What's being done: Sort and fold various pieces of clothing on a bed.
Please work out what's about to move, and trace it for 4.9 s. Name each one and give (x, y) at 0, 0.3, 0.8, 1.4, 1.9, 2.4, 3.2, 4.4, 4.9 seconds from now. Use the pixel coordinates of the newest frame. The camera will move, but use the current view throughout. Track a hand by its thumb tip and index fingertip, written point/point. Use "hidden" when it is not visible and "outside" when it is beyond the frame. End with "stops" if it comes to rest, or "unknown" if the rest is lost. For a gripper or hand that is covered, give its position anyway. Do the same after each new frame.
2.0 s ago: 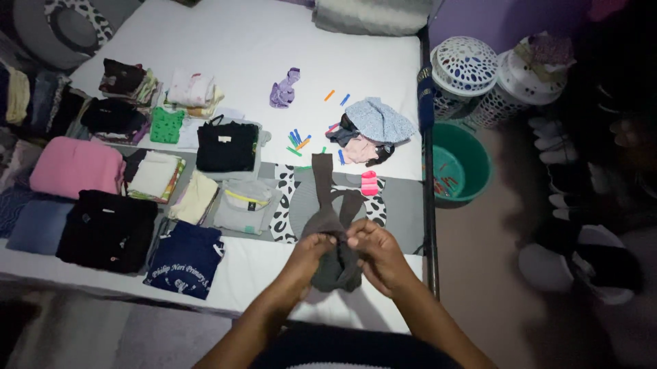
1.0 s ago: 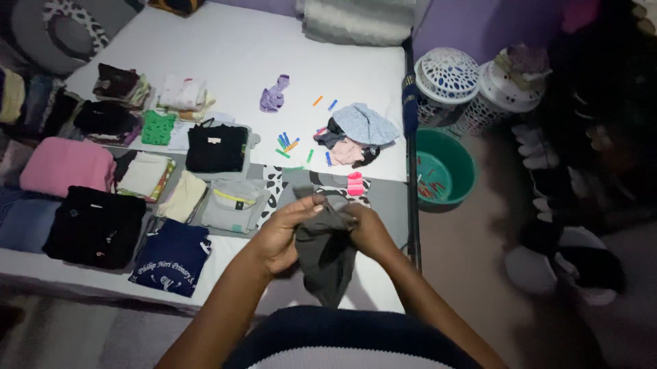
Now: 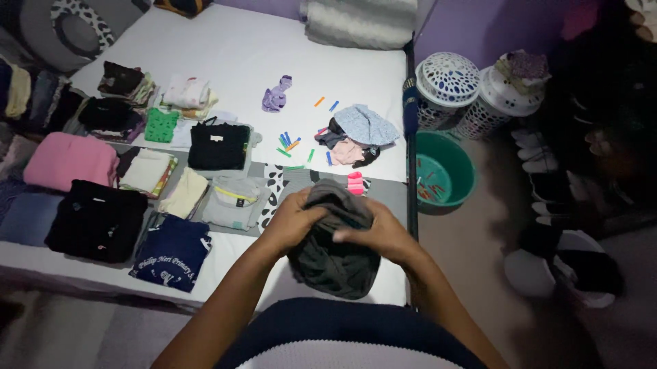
dark gray long-sleeve shirt: (333, 244) (336, 230) (335, 237) (334, 235) (332, 237) stops
left hand: (329, 219)/(334, 210) (333, 224)/(331, 212) (341, 238)/(337, 226) (331, 210)/(334, 216) (324, 206)/(331, 202) (332, 222)/(336, 211) (326, 215)/(331, 211) (333, 232)/(331, 223) (330, 227)/(329, 227)
right hand: (345, 227)/(344, 206) (363, 213)/(360, 196) (362, 205)/(359, 195) (370, 204)/(357, 198) (354, 216)/(346, 204) (354, 213)/(350, 199) (341, 222)/(340, 203) (348, 224)/(350, 202) (352, 223)/(347, 206)

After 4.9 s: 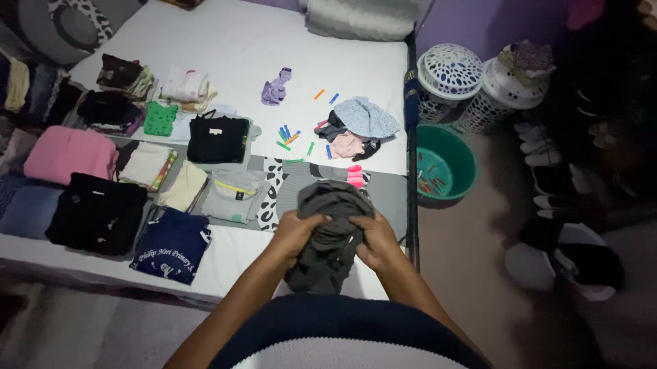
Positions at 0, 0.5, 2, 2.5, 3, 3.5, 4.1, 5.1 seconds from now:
dark gray long-sleeve shirt: (331, 234) (329, 231) (302, 222) (328, 231) (323, 229) (319, 229) (337, 231) (334, 230)
left hand: (328, 220)/(327, 220) (328, 208)/(332, 206) (312, 225)/(314, 216) (271, 210)/(271, 197) (316, 217)/(309, 194) (292, 202)/(293, 184) (327, 231)/(324, 224) (325, 221)/(326, 205)
right hand: (350, 215)/(345, 198) (345, 214)/(339, 205) (324, 223)/(330, 178) (362, 206)/(370, 202) (340, 218)/(339, 199) (340, 215)/(338, 200) (351, 200)/(343, 193) (345, 204)/(336, 199)

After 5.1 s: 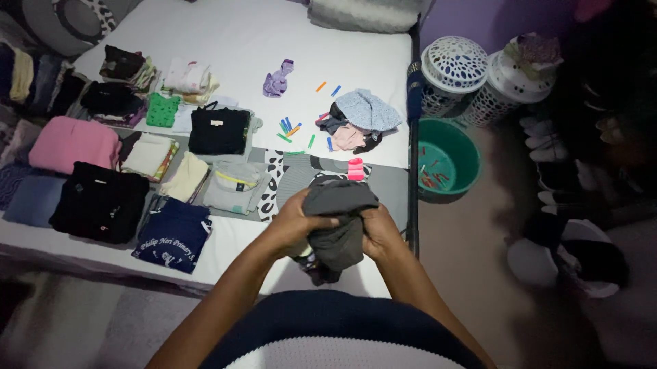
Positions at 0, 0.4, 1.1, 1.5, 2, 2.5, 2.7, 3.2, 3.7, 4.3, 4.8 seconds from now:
dark gray long-sleeve shirt: (337, 225) (333, 231) (323, 231) (331, 233) (327, 232) (334, 224) (336, 224) (337, 196) (349, 209) (344, 203) (313, 202)
left hand: (328, 217)/(329, 201) (324, 219)/(329, 215) (310, 215)/(317, 211) (321, 224)/(325, 221) (321, 208)/(326, 203) (293, 185)/(307, 194) (311, 185)/(307, 202) (276, 137)/(272, 133) (317, 199)/(321, 228) (311, 191)/(327, 200) (259, 159)/(272, 151)
right hand: (349, 200)/(339, 195) (347, 200)/(339, 194) (332, 217)/(328, 206) (345, 207)/(340, 198) (335, 214)/(330, 206) (348, 207)/(333, 198) (348, 206)/(335, 195) (372, 193)/(349, 190) (386, 180)/(366, 170) (381, 180)/(361, 169) (369, 205)/(363, 201)

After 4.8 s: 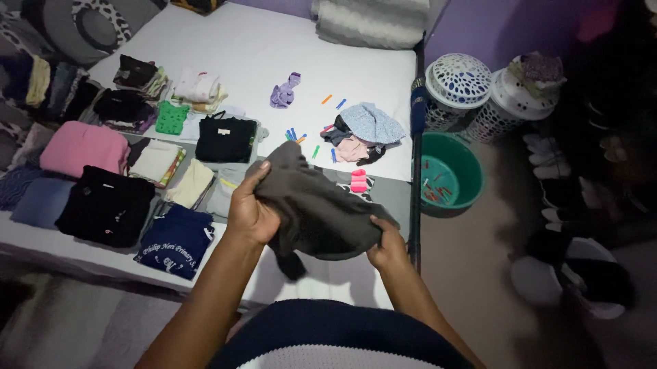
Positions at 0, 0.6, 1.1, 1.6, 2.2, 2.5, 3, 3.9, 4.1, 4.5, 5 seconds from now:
dark gray long-sleeve shirt: (318, 210) (318, 219) (333, 239) (333, 223) (345, 204) (346, 192) (341, 202) (321, 221) (318, 225) (334, 226) (340, 232)
left hand: (267, 166)/(280, 158) (316, 194)/(315, 186) (328, 197)/(335, 195) (324, 215)/(323, 200) (276, 177)/(279, 162) (270, 167)/(277, 158) (283, 175)/(277, 175) (316, 185)/(326, 180) (311, 180)/(319, 161) (318, 188)/(321, 165) (329, 198)/(327, 177)
right hand: (374, 215)/(367, 210) (351, 202)/(350, 187) (333, 206)/(338, 190) (365, 177)/(371, 172) (412, 179)/(415, 159) (421, 170)/(423, 164) (443, 146)/(446, 139) (353, 180)/(346, 191) (355, 184)/(352, 186) (365, 189)/(356, 184) (369, 195)/(363, 186)

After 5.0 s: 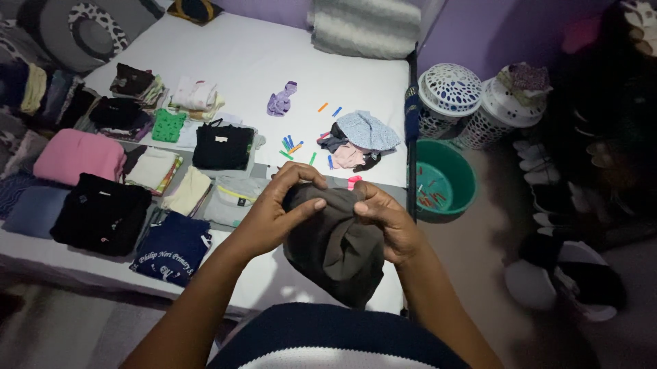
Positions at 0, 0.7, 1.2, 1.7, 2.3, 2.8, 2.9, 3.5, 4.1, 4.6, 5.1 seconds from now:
dark gray long-sleeve shirt: (335, 242) (325, 224) (322, 197) (356, 214) (373, 240) (321, 255) (319, 260) (320, 267) (323, 264) (321, 270) (319, 276)
left hand: (324, 209)/(322, 188) (256, 166)/(252, 162) (250, 158)/(248, 153) (300, 214)/(302, 213) (335, 265)/(337, 263) (242, 308)/(245, 312) (240, 317)/(241, 323) (263, 307)/(259, 318) (265, 314)/(261, 316) (263, 340)/(261, 341) (256, 310)/(255, 324)
right hand: (363, 205)/(357, 198) (384, 210)/(388, 184) (418, 179)/(419, 169) (442, 189)/(445, 184) (405, 160)/(406, 159) (273, 210)/(274, 212) (268, 216)/(268, 217) (386, 319)/(400, 315) (387, 323)/(396, 322) (357, 345)/(359, 346) (399, 337)/(395, 347)

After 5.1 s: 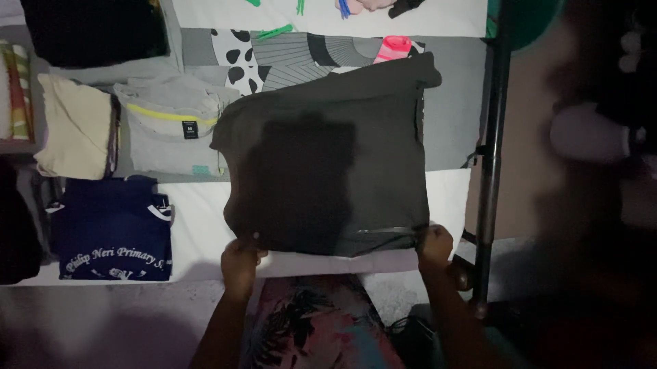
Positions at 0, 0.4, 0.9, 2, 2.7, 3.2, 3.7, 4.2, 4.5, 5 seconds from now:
dark gray long-sleeve shirt: (326, 166) (330, 168) (328, 137) (327, 137) (325, 142) (331, 147) (330, 147) (329, 137) (328, 133) (325, 133)
left hand: (256, 234)/(260, 246) (242, 235)/(250, 239) (228, 183)/(242, 176) (275, 175)/(262, 158) (266, 210)/(261, 198) (256, 237)/(257, 229) (273, 230)/(272, 221) (261, 182)/(257, 168) (267, 187)/(263, 176) (254, 162)/(251, 169)
right hand: (428, 226)/(422, 234) (417, 237)/(413, 242) (433, 177)/(419, 177) (459, 144)/(464, 142) (458, 238)/(454, 237) (424, 225)/(427, 212) (424, 186)/(431, 174) (424, 170)/(432, 170) (421, 166)/(425, 175) (433, 151)/(434, 148)

